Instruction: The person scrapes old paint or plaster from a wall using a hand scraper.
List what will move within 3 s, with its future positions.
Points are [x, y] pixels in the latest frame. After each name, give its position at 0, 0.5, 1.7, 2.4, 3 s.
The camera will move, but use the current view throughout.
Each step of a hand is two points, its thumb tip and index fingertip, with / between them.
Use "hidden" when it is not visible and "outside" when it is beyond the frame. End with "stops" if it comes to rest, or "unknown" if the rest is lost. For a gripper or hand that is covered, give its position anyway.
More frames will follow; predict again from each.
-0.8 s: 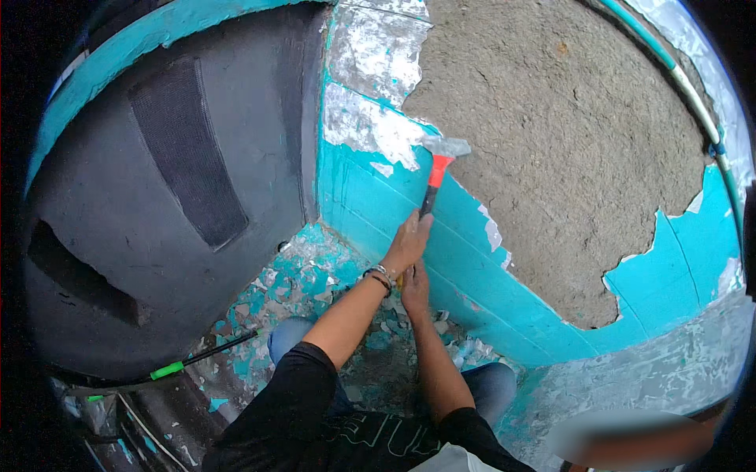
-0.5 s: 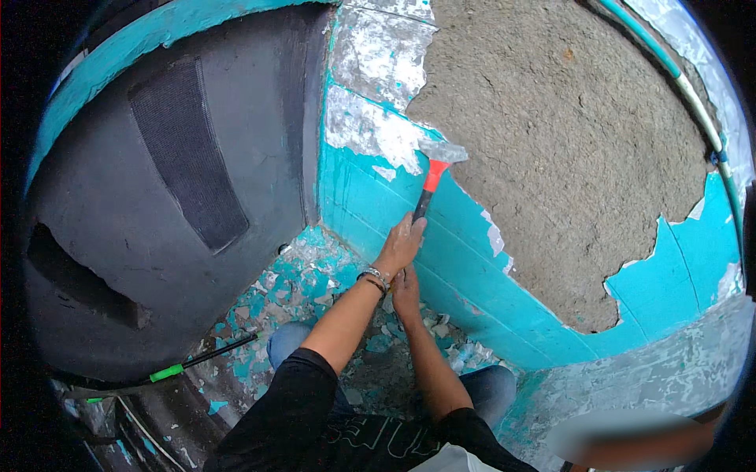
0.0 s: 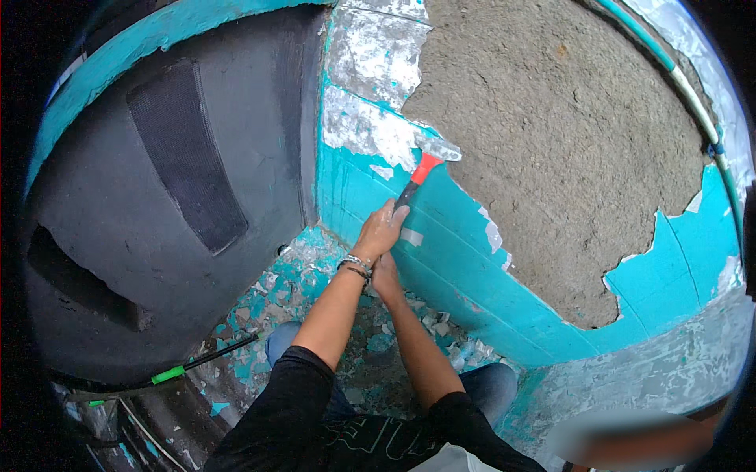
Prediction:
long red, black and yellow scraper: [403, 199] [388, 193] [364, 200] [474, 208] [479, 198]
left hand: [405, 207]/[395, 209] [389, 198]/[380, 201] [366, 189]/[378, 207] [436, 246]/[427, 226] [357, 210]/[343, 178]
right hand: [373, 247]/[370, 240] [361, 251]/[359, 244] [393, 274]/[395, 261] [478, 262]/[484, 242] [490, 249]/[497, 235]

